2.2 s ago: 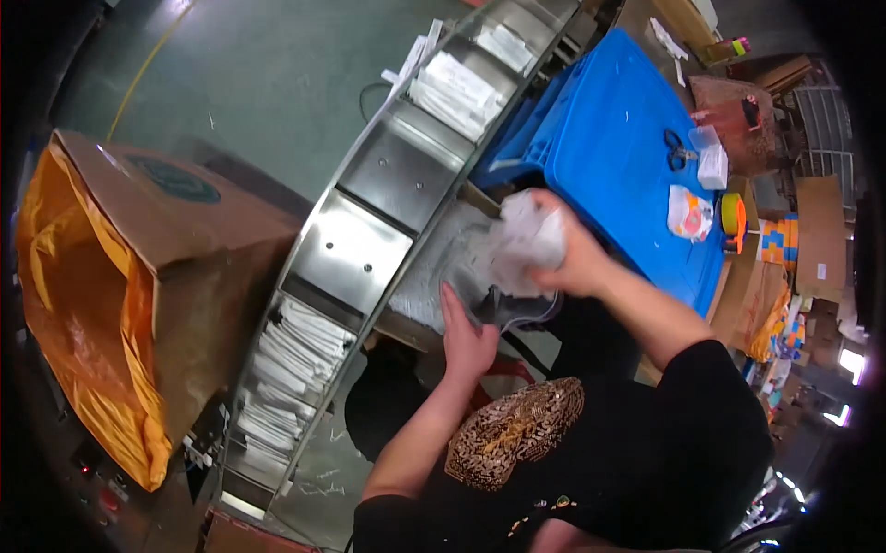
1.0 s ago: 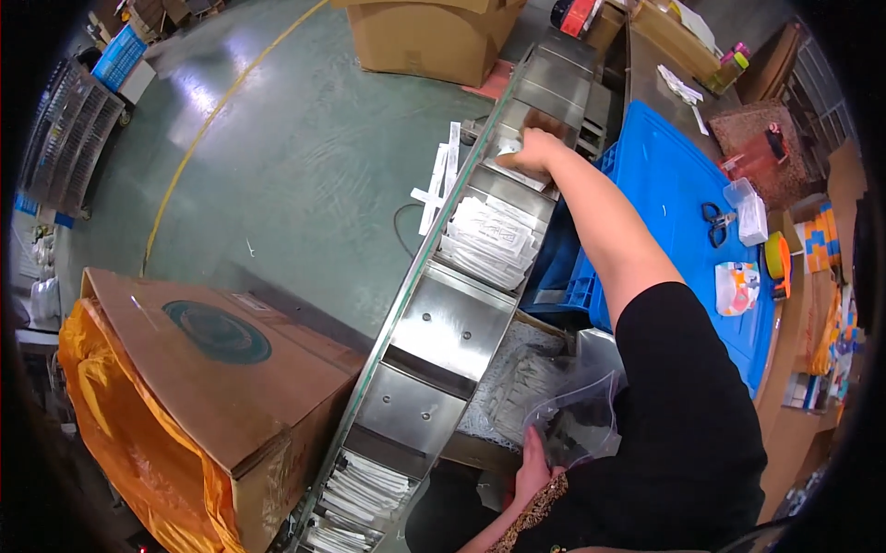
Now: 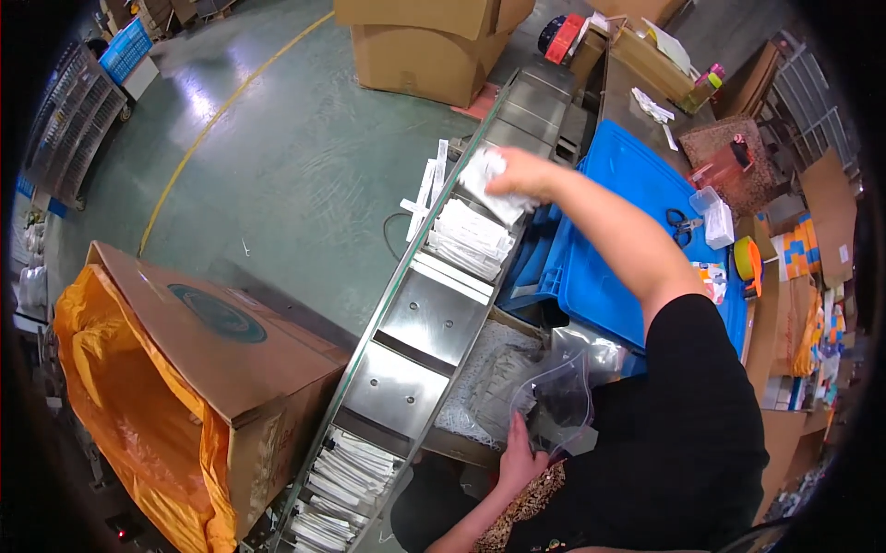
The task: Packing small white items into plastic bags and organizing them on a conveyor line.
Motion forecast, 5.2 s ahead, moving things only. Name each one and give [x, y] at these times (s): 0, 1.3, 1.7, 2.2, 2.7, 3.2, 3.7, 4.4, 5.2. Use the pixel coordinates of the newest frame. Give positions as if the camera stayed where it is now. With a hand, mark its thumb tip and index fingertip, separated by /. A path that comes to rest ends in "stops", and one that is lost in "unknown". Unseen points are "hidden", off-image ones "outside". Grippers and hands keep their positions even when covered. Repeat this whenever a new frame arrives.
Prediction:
clear plastic zip bag: [537, 394] [538, 395] [531, 389] [510, 387] [523, 402] [524, 387] [538, 376] [527, 380] [530, 382]
large bunch of white packets: [469, 239] [461, 241] [496, 191] [535, 394] [518, 392] [513, 383] [527, 364] hidden hidden
left hand: [543, 450]/[515, 412] [535, 438]/[504, 403] [529, 431]/[496, 394] [519, 417]/[484, 389] [564, 448]/[538, 407] [545, 442]/[512, 405] [549, 444]/[522, 403] stops
right hand: [488, 192]/[478, 169] [463, 253]/[460, 207] [505, 186]/[509, 153] [553, 400]/[559, 340] [525, 380]/[526, 335] [534, 376]/[528, 352] [544, 406]/[538, 403] [543, 397]/[537, 395] [444, 254]/[460, 229]

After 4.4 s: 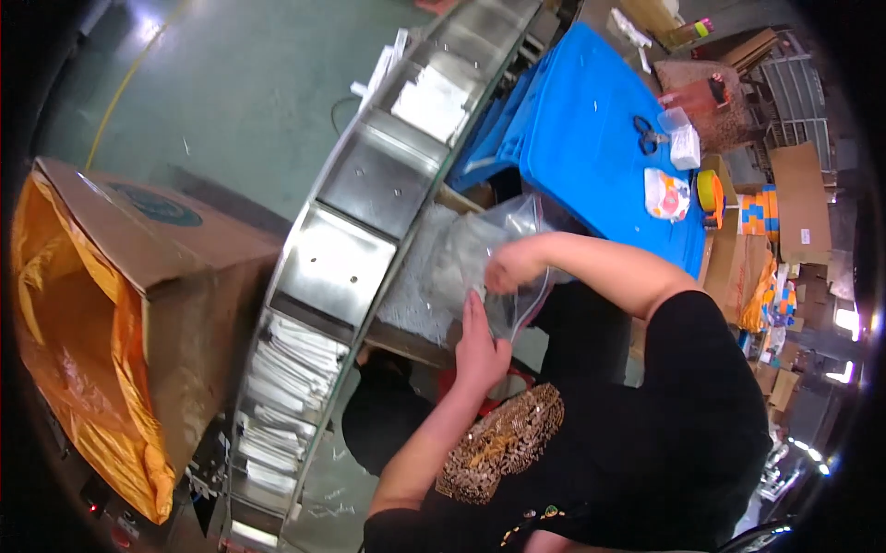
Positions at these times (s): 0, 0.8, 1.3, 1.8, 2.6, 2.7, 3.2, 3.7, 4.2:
clear plastic zip bag: [482, 263] [482, 269] [492, 266] [485, 256] [490, 287] [501, 280] [476, 284] [592, 505] [509, 500]
thin stack of white packets: [432, 104] [418, 123] [409, 101] [470, 256] hidden hidden hidden hidden hidden
left hand: [501, 338]/[471, 292] [498, 337]/[473, 296] [499, 334]/[472, 293] [490, 323]/[450, 288] [467, 354]/[452, 304] [478, 337]/[462, 283] [439, 291]/[424, 287] outside [467, 546]/[472, 543]
right hand: [497, 287]/[490, 286] [397, 123]/[415, 105] [413, 133]/[399, 100] [458, 293]/[445, 266] [575, 314]/[581, 275] [588, 332]/[598, 301] [580, 341]/[583, 317] [587, 344]/[577, 286] [465, 422]/[452, 360]

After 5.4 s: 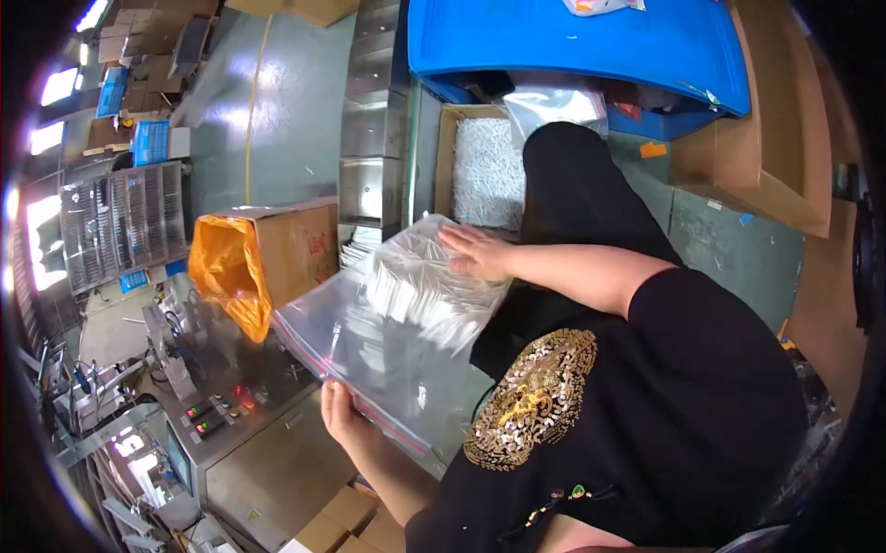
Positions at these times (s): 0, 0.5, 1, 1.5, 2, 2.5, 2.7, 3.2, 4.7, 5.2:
clear plastic zip bag: [404, 325] [406, 320] [450, 237] [504, 182] [531, 207] [494, 183] [477, 178] [477, 178] hidden hidden
left hand: [341, 383]/[349, 374] [367, 304]/[381, 317] [403, 214]/[408, 225] [469, 175]/[463, 173] [473, 226]/[463, 204] [490, 228]/[476, 209] [460, 196]/[449, 181] [413, 197]/[424, 174] unknown
right hand: [455, 260]/[447, 228] [481, 225]/[486, 231] [487, 200]/[492, 189] [565, 177]/[565, 149] [587, 176]/[587, 143] [568, 183]/[563, 154] [574, 188]/[575, 165] [612, 317]/[621, 302] unknown

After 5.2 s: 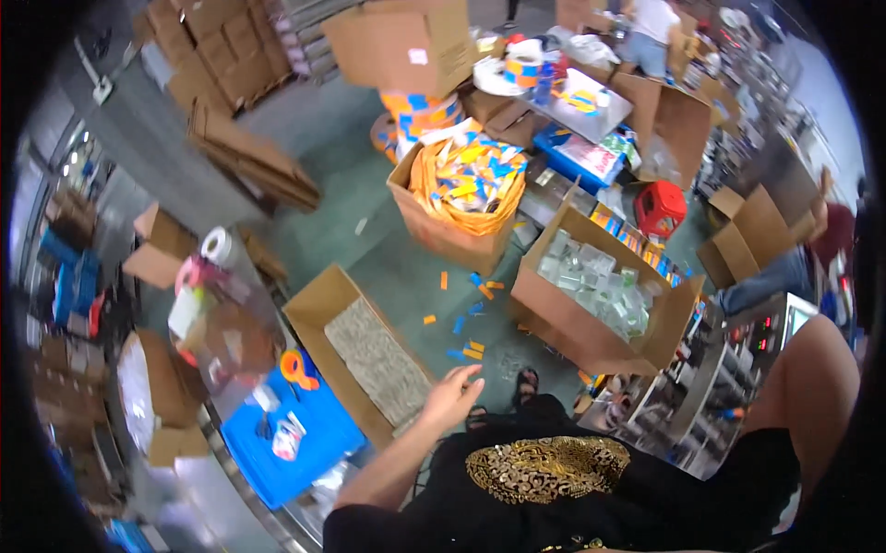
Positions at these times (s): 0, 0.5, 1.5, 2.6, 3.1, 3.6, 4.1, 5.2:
handful of flat white packets: [221, 365] [221, 365] [221, 365] [221, 365] [222, 367] [231, 368] [231, 369] [243, 375]
left hand: [485, 380]/[481, 364] [497, 325]/[486, 313] [290, 238]/[287, 242] [200, 348]/[196, 357] [225, 357]/[215, 374] [235, 363]/[227, 377] [233, 372]/[233, 376] [244, 377]/[243, 381]

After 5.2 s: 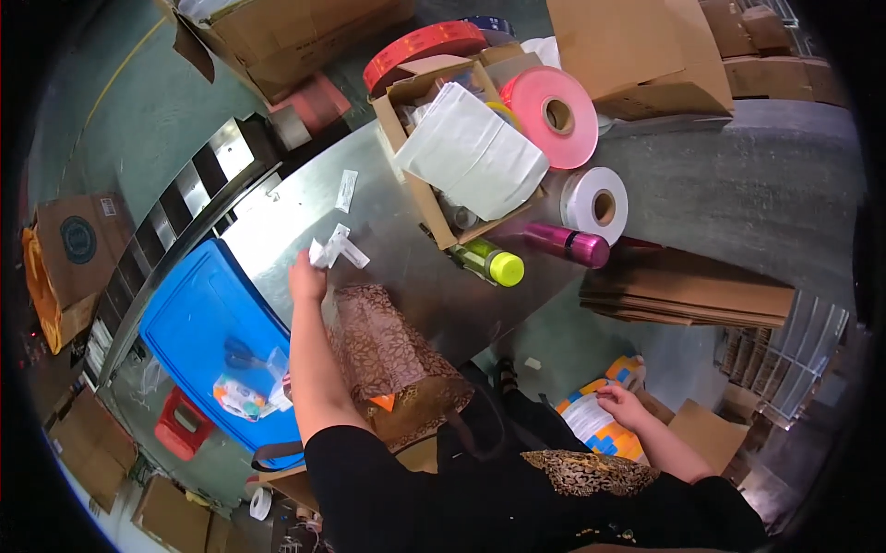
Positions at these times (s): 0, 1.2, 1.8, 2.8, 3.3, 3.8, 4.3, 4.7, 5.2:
handful of flat white packets: [330, 249] [353, 208] [327, 206] [657, 460] [692, 450] [712, 398] [736, 430] [728, 444] [682, 458]
left hand: [321, 270]/[315, 256] [359, 224]/[345, 224] [345, 199]/[328, 203] [663, 466]/[654, 442] [689, 444]/[680, 433] [657, 368]/[675, 365] [721, 404]/[718, 390] [720, 443]/[707, 440] [682, 449]/[674, 442]

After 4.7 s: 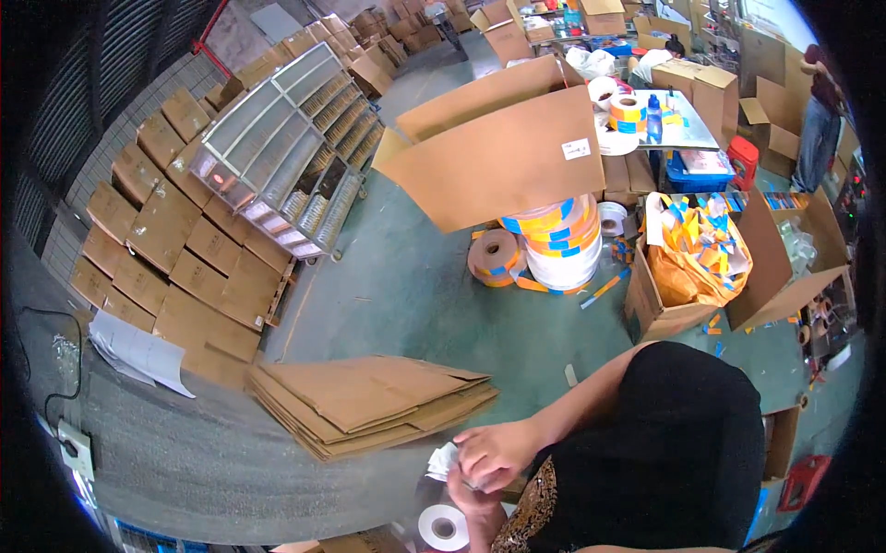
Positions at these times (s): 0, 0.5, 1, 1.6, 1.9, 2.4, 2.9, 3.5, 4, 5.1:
handful of flat white packets: [447, 463] [512, 483] [482, 463] [481, 468] [483, 465] [446, 474] [431, 482] [430, 498] [433, 493] [434, 501]
left hand: [458, 469]/[471, 449] [505, 472]/[509, 456] [513, 470]/[510, 457] [522, 476]/[521, 461] [512, 466]/[510, 456] [472, 471]/[456, 459] [448, 475]/[440, 461] [443, 486]/[429, 479] [446, 484]/[431, 472] [444, 492]/[431, 481]
right hand: [485, 481]/[475, 475] [503, 492]/[488, 489] [482, 479]/[457, 459] [480, 481]/[470, 474] [476, 478]/[472, 472] [432, 454]/[415, 437] [434, 470]/[432, 464] [428, 463]/[429, 460] [430, 484]/[428, 478] [427, 471]/[423, 469]

